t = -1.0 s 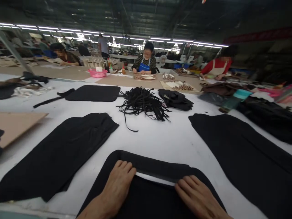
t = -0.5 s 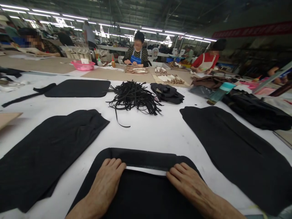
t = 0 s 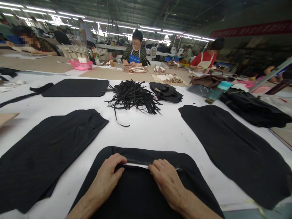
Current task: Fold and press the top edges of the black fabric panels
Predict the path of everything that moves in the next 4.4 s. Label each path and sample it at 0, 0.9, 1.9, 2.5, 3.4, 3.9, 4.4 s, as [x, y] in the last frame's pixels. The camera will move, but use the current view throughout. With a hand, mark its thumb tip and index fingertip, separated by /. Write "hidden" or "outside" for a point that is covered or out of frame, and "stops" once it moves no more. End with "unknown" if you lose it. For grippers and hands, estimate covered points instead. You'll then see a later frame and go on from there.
black fabric panel with slit: [139, 189] [143, 189] [145, 190] [148, 190] [150, 190] [144, 189] [142, 190]
left hand: [121, 167]/[127, 165] [134, 167]/[139, 171] [138, 175]/[146, 170] [120, 176]/[134, 171] [110, 180]/[127, 172] [105, 181]/[118, 173] [100, 174]/[111, 172]
right hand: [153, 171]/[150, 174] [152, 169]/[148, 170] [151, 175]/[147, 173] [174, 177]/[167, 173] [187, 180]/[174, 170] [190, 179]/[175, 170] [184, 174]/[177, 165]

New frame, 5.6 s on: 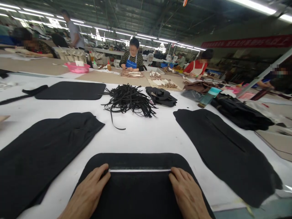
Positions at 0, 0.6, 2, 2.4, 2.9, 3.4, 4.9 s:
black fabric panel with slit: [140, 193] [141, 189] [133, 190] [134, 189] [134, 188] [136, 189] [139, 189]
left hand: [97, 182]/[111, 175] [106, 169]/[115, 169] [111, 164]/[113, 170] [112, 162]/[113, 168] [111, 161]/[113, 166] [114, 166]/[120, 169] [105, 178]/[116, 167]
right hand: [179, 182]/[168, 176] [125, 169]/[123, 172] [149, 165]/[147, 169] [149, 162]/[147, 167] [148, 161]/[147, 166] [148, 160]/[148, 165] [151, 160]/[149, 164]

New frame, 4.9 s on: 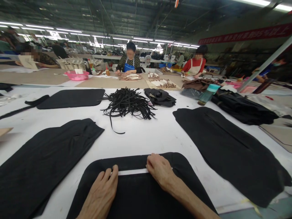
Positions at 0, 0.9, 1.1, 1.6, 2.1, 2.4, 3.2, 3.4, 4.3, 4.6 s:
black fabric panel with slit: [139, 193] [140, 192] [141, 192] [142, 191] [142, 190] [141, 189] [136, 194] [133, 196] stops
left hand: [104, 185]/[116, 173] [130, 181]/[139, 168] [131, 182]/[139, 169] [132, 184]/[142, 170] [144, 173]/[158, 166] [144, 171]/[159, 165] [145, 182]/[149, 165] [123, 188]/[126, 172] [118, 196]/[122, 183] [108, 199]/[115, 184]
right hand: [150, 163]/[149, 167] [161, 165]/[161, 169] [164, 163]/[165, 168] [163, 160]/[163, 164] [164, 161]/[164, 164] [166, 162]/[167, 160] [166, 161]/[169, 164] [164, 161]/[168, 166] [126, 170]/[126, 174] [111, 170]/[111, 172]

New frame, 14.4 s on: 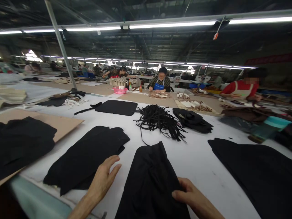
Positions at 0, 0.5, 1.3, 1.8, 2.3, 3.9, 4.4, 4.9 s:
wrinkled black fabric panel: [151, 186] [167, 193] [165, 199] [175, 205] [168, 205] hidden outside [161, 215]
left hand: [121, 163]/[121, 159] [143, 163]/[145, 164] [147, 169]/[150, 174] [129, 171]/[129, 170] [127, 164]/[126, 166] unknown
right hand: [174, 196]/[166, 189] [193, 192]/[186, 185] [177, 172]/[178, 187] [222, 179]/[223, 191] [216, 185]/[218, 199] unknown

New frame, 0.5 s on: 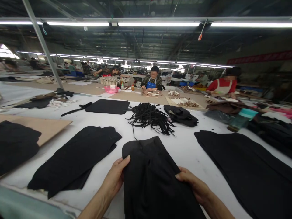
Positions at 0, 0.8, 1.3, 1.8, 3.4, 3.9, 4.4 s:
wrinkled black fabric panel: [154, 181] [152, 186] [161, 190] [155, 191] hidden [156, 218] [149, 201]
left hand: [132, 157]/[135, 158] [136, 161]/[139, 166] [118, 166]/[119, 165] [118, 159]/[117, 162] unknown
right hand: [177, 177]/[172, 172] [163, 161]/[164, 175] [201, 163]/[202, 174] [197, 169]/[199, 181] unknown

